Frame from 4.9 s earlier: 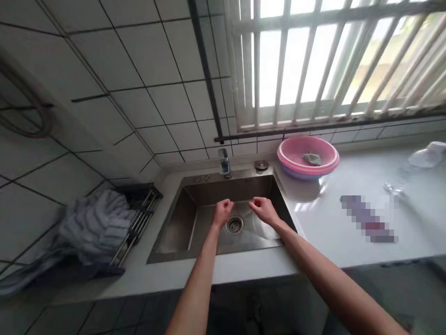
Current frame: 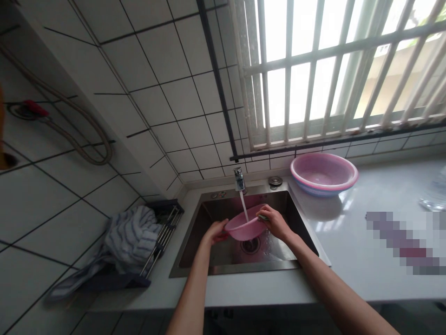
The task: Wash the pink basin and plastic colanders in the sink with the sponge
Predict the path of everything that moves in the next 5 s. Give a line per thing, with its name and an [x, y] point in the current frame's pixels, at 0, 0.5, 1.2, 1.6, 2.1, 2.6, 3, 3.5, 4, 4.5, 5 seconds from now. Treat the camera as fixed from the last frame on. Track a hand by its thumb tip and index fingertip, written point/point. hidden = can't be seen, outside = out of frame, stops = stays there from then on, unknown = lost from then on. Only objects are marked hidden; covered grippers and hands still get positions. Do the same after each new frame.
pink plastic colander: [247, 224] [247, 225] [251, 233] [244, 224] [248, 234] [249, 222] [251, 226] [251, 224] [251, 229] [253, 226] [256, 225]
green sponge cloth: [262, 217] [271, 209] [273, 218] [272, 220] [271, 218] [275, 214] [273, 212] [276, 213] [273, 212] [280, 206] [265, 221]
left hand: [230, 218]/[228, 225] [231, 232]/[227, 224] [231, 225]/[227, 225] [224, 223]/[220, 224] [230, 223]/[227, 221] [229, 227]/[226, 224] [230, 223]/[228, 220] [231, 219]/[224, 211] [238, 183]/[239, 171] [235, 226]/[236, 222] [245, 229]/[240, 221]
right hand: [260, 219]/[256, 220] [271, 208]/[268, 213] [268, 222]/[268, 215] [268, 224]/[266, 222] [268, 220]/[268, 222] [272, 217]/[272, 218] [269, 211]/[270, 212] [272, 212]/[272, 214] [270, 213]/[270, 214] [274, 205]/[272, 207] [264, 206]/[267, 216]

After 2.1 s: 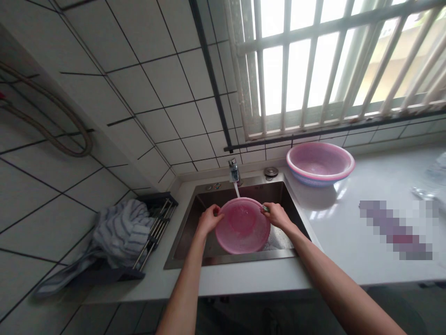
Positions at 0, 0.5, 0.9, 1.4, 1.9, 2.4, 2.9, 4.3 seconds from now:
pink plastic colander: [242, 225] [244, 214] [245, 217] [245, 216] [245, 221] [247, 218] [251, 217] [225, 219]
green sponge cloth: [266, 209] [269, 205] [268, 203] [270, 204] [267, 204] [274, 198] [259, 213] [234, 200]
left hand: [224, 215]/[221, 213] [223, 219]/[220, 216] [224, 215]/[222, 212] [225, 211]/[218, 203] [231, 174]/[233, 162] [229, 217]/[231, 214] [239, 221]/[234, 213] [215, 226]/[206, 220]
right hand: [262, 211]/[262, 213] [266, 208]/[266, 209] [263, 203]/[264, 203] [267, 204]/[266, 205] [265, 204]/[265, 205] [268, 196]/[266, 199] [258, 197]/[262, 207] [232, 190]/[234, 194]

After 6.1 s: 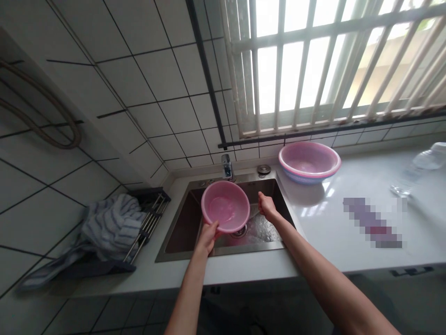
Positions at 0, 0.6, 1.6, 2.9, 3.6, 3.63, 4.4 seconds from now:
pink plastic colander: [225, 207] [235, 210] [238, 207] [253, 216] [256, 215] [257, 215] [253, 214]
green sponge cloth: [248, 195] [251, 204] [242, 220] [237, 211] [240, 208] [240, 208] [238, 223]
left hand: [221, 222]/[219, 217] [229, 221]/[216, 207] [230, 220]/[227, 217] [237, 215]/[234, 205] [239, 208]/[238, 203] [239, 207]/[238, 202] [234, 204]/[237, 202]
right hand: [259, 191]/[261, 201] [251, 207]/[248, 207] [248, 214]/[249, 217] [237, 206]/[236, 206] [237, 204]/[237, 203] [237, 204]/[237, 203] [232, 218]/[229, 216]

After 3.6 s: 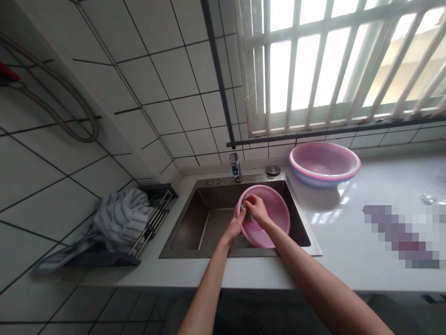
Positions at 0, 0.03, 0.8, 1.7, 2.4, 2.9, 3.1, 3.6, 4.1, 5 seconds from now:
green sponge cloth: [247, 207] [247, 207] [244, 223] [242, 216] [247, 204] [244, 206] [241, 214] [242, 211] [247, 201] [248, 203]
left hand: [245, 208]/[244, 203] [245, 207]/[244, 201] [240, 203]/[243, 202] [241, 203]/[246, 199] [242, 200]/[250, 200] [243, 201]/[247, 197] [241, 200]/[246, 199] [241, 199]/[241, 194] [243, 199]/[247, 195] [242, 199]/[245, 194]
right hand: [244, 203]/[244, 203] [243, 203]/[244, 203] [238, 217]/[235, 216] [241, 205]/[240, 205] [244, 197]/[245, 198] [241, 202]/[242, 202] [237, 207]/[238, 206] [238, 206]/[241, 208] [244, 198]/[245, 199] [246, 196]/[246, 196]

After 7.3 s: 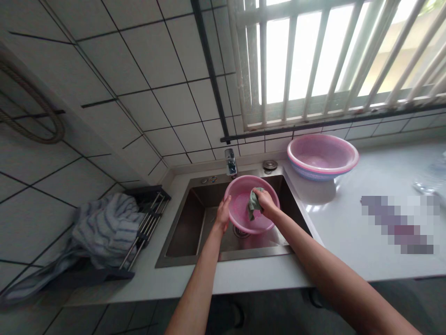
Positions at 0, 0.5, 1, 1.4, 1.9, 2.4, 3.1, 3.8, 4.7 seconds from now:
pink plastic colander: [252, 204] [259, 207] [260, 210] [264, 209] [263, 212] [262, 212] [260, 210] [266, 210] [261, 209]
green sponge cloth: [254, 203] [247, 204] [240, 206] [243, 202] [245, 196] [241, 201] [240, 210] [245, 199] [241, 208]
left hand: [232, 196]/[233, 192] [237, 197]/[237, 194] [237, 197]/[241, 194] [240, 196]/[243, 190] [244, 200]/[243, 193] [237, 196]/[244, 195] [237, 196]/[242, 195] [239, 196]/[244, 192] [238, 196]/[242, 191]

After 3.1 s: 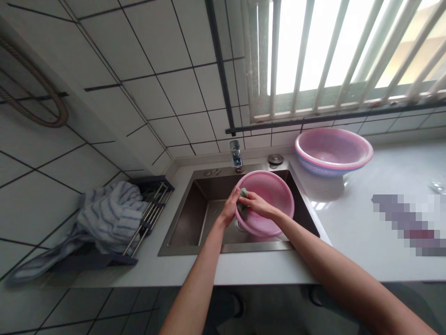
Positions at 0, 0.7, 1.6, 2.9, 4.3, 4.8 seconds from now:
green sponge cloth: [243, 202] [248, 192] [244, 200] [243, 203] [251, 191] [247, 195]
right hand: [238, 198]/[239, 201] [244, 189]/[246, 193] [240, 197]/[242, 199] [238, 201]/[241, 203] [246, 187]/[248, 191] [242, 192]/[245, 196]

